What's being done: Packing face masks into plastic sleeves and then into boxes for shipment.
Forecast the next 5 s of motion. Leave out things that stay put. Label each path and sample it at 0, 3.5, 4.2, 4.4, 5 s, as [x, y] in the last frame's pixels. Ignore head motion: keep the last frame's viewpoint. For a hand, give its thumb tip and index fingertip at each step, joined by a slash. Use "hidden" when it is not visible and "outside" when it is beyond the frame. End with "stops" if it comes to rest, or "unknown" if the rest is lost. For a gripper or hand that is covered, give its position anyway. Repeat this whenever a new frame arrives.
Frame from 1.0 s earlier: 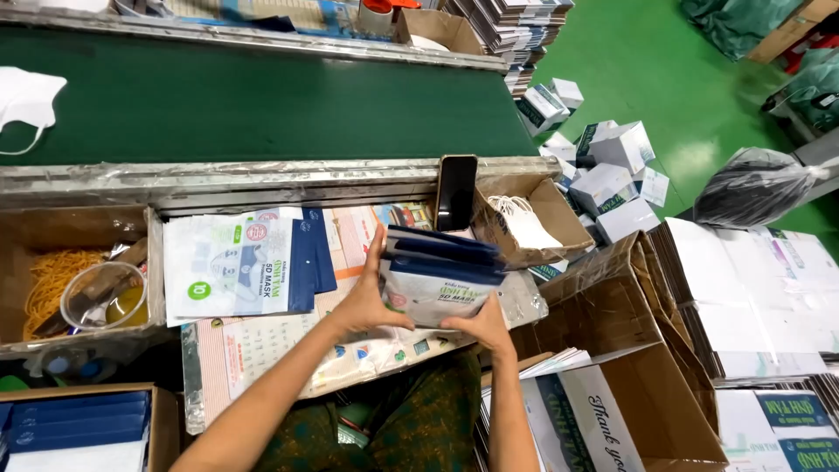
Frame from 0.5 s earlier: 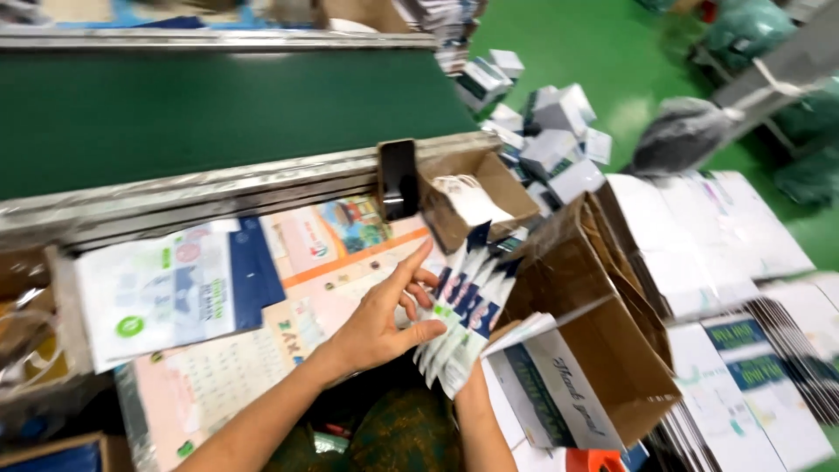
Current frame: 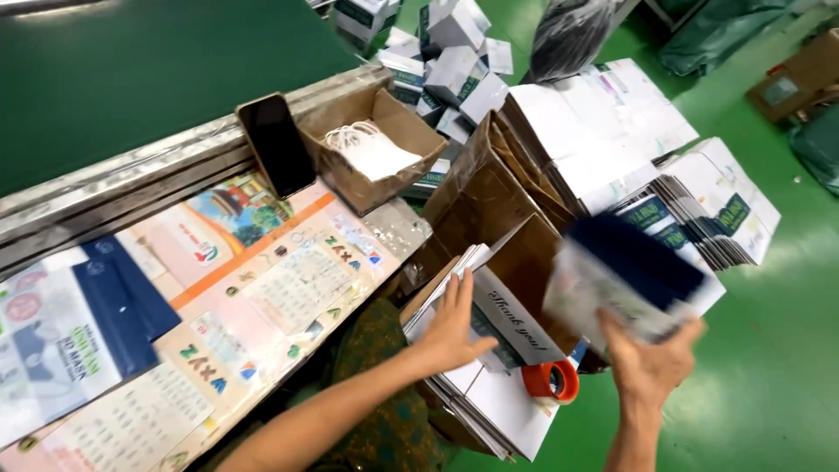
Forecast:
stack of white face masks: hidden outside [407, 307] [317, 239] [270, 321]
left hand: [491, 339]/[467, 268] outside [158, 308]/[194, 284] [234, 314]/[231, 278] [274, 341]/[229, 298]
right hand: [600, 308]/[661, 301] [295, 315]/[316, 322] [302, 255]/[306, 219] [332, 238]/[341, 217] [279, 331]/[276, 294]

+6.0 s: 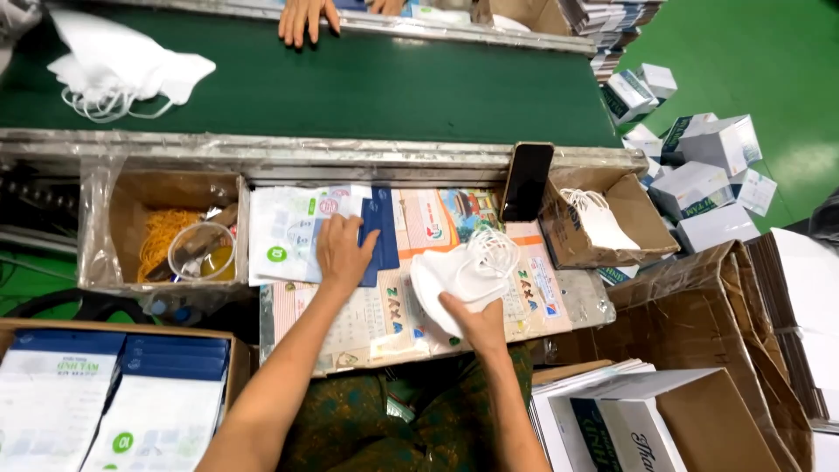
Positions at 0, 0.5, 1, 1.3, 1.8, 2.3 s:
stack of white face masks: [464, 275] [437, 265] [458, 280] hidden hidden hidden
white and navy mask pouch: [309, 236] [339, 241] [443, 315] [471, 327] [472, 325] [473, 316]
left hand: [377, 234]/[358, 223] [399, 254]/[400, 249] [471, 284]/[467, 232] [481, 293]/[482, 252] [481, 310]/[483, 297] [489, 276]/[492, 277]
right hand: [444, 299]/[454, 276] [422, 285]/[430, 264] [466, 289]/[464, 268] [477, 324]/[484, 322] [494, 320]/[495, 300] [507, 298]/[529, 283]

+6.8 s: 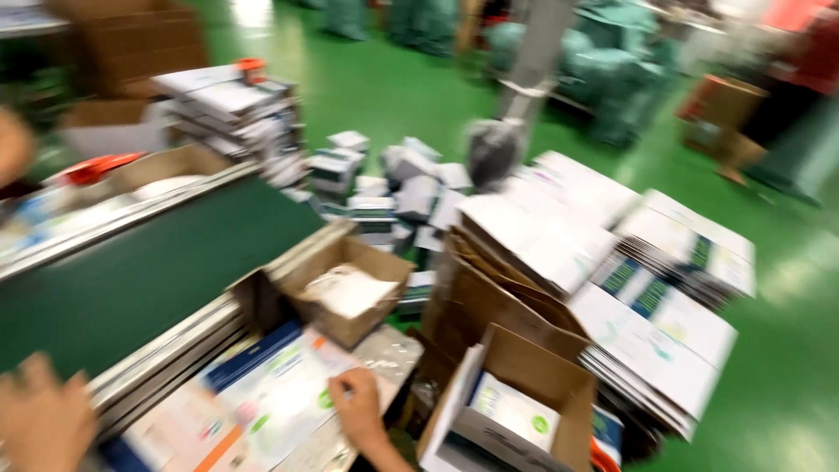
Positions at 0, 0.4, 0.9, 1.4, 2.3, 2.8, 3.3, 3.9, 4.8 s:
left hand: [74, 387]/[27, 379] [66, 385]/[13, 369] outside outside outside outside outside outside outside
right hand: [329, 384]/[335, 387] [284, 437]/[286, 400] [299, 442]/[287, 413] [287, 433]/[285, 404] [280, 464]/[294, 429] outside outside outside outside

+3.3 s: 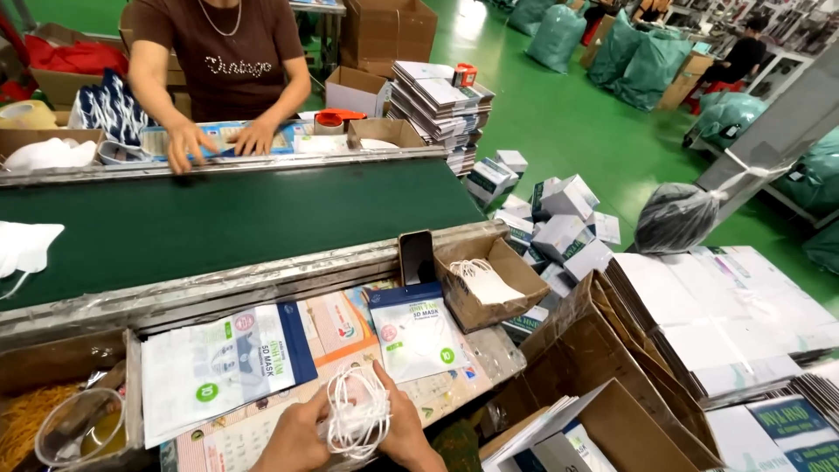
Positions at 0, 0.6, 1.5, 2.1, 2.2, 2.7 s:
stack of white face masks: [357, 412] [397, 386] [400, 387] hidden hidden hidden
white and navy mask pouch: [225, 367] [230, 368] [334, 410] [382, 426] [375, 435] [364, 427]
left hand: [359, 441]/[362, 393] [327, 326]/[313, 325] [357, 388]/[357, 378] [403, 410]/[399, 383] [402, 414]/[391, 364] [395, 413]/[395, 396]
right hand: [350, 429]/[370, 365] [382, 407]/[390, 383] [378, 399]/[388, 379] [407, 421]/[410, 419] [403, 428]/[413, 427] [407, 418]/[405, 395]

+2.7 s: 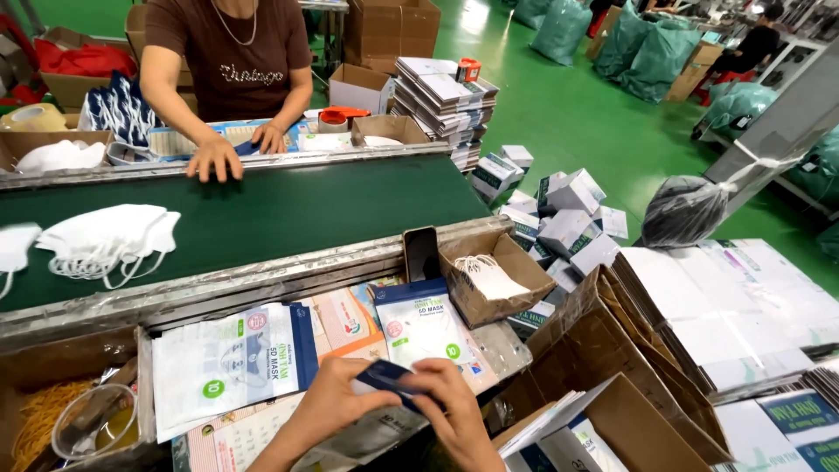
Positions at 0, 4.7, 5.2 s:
white and navy mask pouch: [367, 417] hidden [411, 336]
stack of white face masks: hidden [19, 255] [185, 223]
left hand: [397, 402]/[397, 386] [201, 257]/[155, 209] [193, 250]/[190, 235]

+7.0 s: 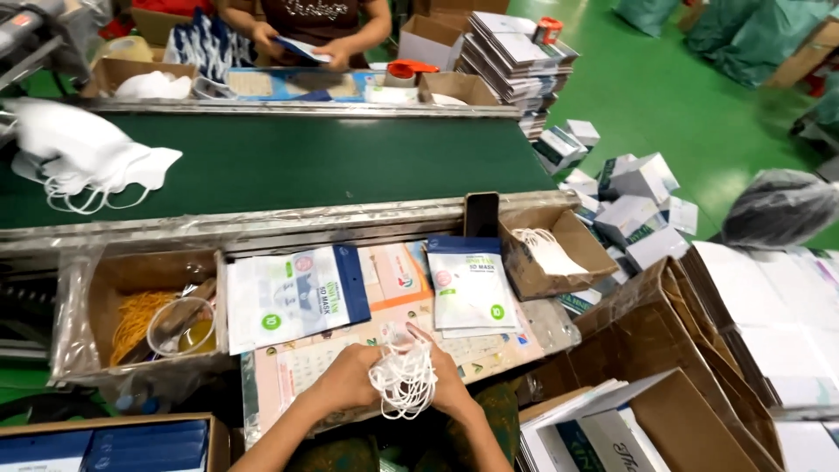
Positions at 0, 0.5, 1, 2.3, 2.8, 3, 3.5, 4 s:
stack of white face masks: [402, 372] [428, 333] [432, 337] hidden hidden hidden hidden hidden
white and navy mask pouch: [296, 296] [296, 296] [292, 292] [418, 371] [430, 367] [412, 339] [469, 276] [476, 280]
left hand: [396, 386]/[396, 364] [375, 285]/[376, 275] [351, 276]/[346, 279] [435, 371]/[436, 356] [439, 347]/[437, 343] [402, 294]/[405, 302] [414, 312]/[415, 295] [423, 333]/[426, 333]
right hand: [395, 373]/[395, 341] [412, 354]/[421, 337] [418, 357]/[430, 334] [447, 384]/[444, 371] [451, 358]/[464, 357] [445, 355]/[495, 310] [482, 285]/[494, 265] [421, 348]/[422, 367]

